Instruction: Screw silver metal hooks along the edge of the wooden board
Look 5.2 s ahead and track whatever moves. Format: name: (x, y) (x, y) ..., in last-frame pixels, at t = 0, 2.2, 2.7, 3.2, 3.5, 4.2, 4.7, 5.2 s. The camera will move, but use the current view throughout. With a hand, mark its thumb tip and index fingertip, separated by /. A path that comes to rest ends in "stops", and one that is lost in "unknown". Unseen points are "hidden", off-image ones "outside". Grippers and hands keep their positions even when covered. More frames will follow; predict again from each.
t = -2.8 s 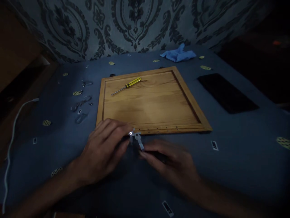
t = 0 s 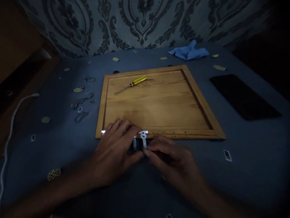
silver metal hook: (144, 139) (107, 114) (83, 99) stops
silver metal hook: (82, 116) hidden hidden (85, 133) (133, 168) (145, 160) (143, 153) (146, 141)
left hand: (142, 149)/(143, 136) (97, 118)/(102, 114) (79, 107)/(81, 107) (94, 125)/(97, 126) (139, 169)/(132, 154) (145, 158)/(136, 146) (136, 139)/(132, 137) (138, 149)/(142, 135)

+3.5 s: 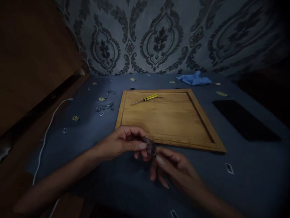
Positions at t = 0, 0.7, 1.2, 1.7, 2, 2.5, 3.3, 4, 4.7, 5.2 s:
silver metal hook: (151, 148) (155, 147) (153, 148) (155, 143) (154, 144) (155, 143) (155, 143) (155, 142) (154, 145) (154, 145)
left hand: (155, 148)/(148, 145) (157, 148)/(150, 143) (150, 138)/(146, 137) (149, 151)/(153, 139) (149, 152)/(152, 140) (149, 152)/(153, 141) (150, 152)/(153, 141) (152, 152)/(153, 141) stops
right hand: (151, 155)/(142, 158) (152, 157)/(156, 166) (152, 159)/(152, 166) (154, 151)/(153, 156) (154, 151)/(153, 157) (154, 150)/(154, 157) (155, 150)/(154, 157) (155, 147)/(155, 158) (167, 151)/(152, 142) (178, 158)/(152, 143)

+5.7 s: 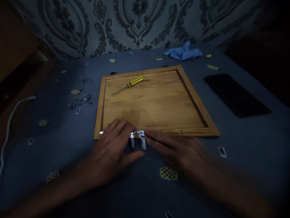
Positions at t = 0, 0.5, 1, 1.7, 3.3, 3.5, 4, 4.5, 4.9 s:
left hand: (140, 150)/(138, 137) (142, 149)/(140, 135) (143, 150)/(141, 136) (143, 149)/(141, 134) (144, 149)/(140, 134) (143, 149)/(141, 134) (152, 160)/(156, 152) unknown
right hand: (164, 148)/(141, 140) (167, 147)/(141, 139) (167, 140)/(152, 141) (166, 141)/(148, 139) (162, 144)/(142, 142) (163, 143)/(142, 141) (162, 146)/(140, 139) (159, 141)/(142, 139) (161, 142)/(141, 138)

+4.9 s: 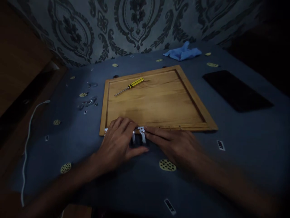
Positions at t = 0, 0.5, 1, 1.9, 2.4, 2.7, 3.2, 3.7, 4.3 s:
left hand: (149, 149)/(139, 129) (145, 144)/(140, 131) (145, 143)/(140, 132) (141, 147)/(136, 127) (143, 149)/(138, 130) (142, 147)/(139, 130) (140, 145)/(139, 131) (141, 147)/(134, 127) (142, 148)/(135, 129)
right hand: (161, 137)/(142, 134) (164, 143)/(141, 136) (164, 143)/(141, 141) (165, 142)/(142, 141) (165, 144)/(141, 140) stops

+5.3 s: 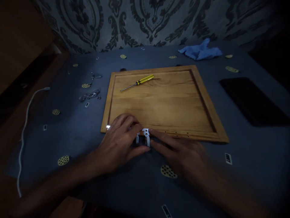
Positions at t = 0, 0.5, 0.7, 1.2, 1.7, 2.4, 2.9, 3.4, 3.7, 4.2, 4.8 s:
left hand: (149, 147)/(145, 132) (148, 146)/(144, 133) (148, 148)/(144, 132) (148, 146)/(145, 132) (148, 146)/(144, 131) (147, 146)/(144, 131) (148, 146)/(143, 128) (127, 117)/(131, 116) (139, 133)/(138, 122) (151, 149)/(147, 129) (148, 146)/(146, 130)
right hand: (168, 146)/(144, 141) (167, 146)/(145, 142) (167, 147)/(145, 143) (171, 146)/(147, 142) (165, 141)/(150, 139) (167, 146)/(145, 139) (169, 147)/(146, 139) (173, 145)/(147, 141) (173, 145)/(147, 140) (171, 146)/(147, 139) (174, 139)/(156, 136)

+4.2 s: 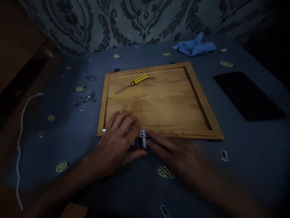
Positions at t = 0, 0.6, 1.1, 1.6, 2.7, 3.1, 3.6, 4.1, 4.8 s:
left hand: (148, 151)/(143, 131) (145, 147)/(142, 132) (144, 147)/(142, 132) (145, 147)/(143, 131) (93, 102)/(94, 101) (99, 111)/(98, 106) (139, 152)/(130, 133) (139, 149)/(130, 133) (143, 147)/(147, 125)
right hand: (167, 146)/(144, 141) (169, 140)/(152, 137) (162, 143)/(144, 140) (167, 145)/(144, 141) stops

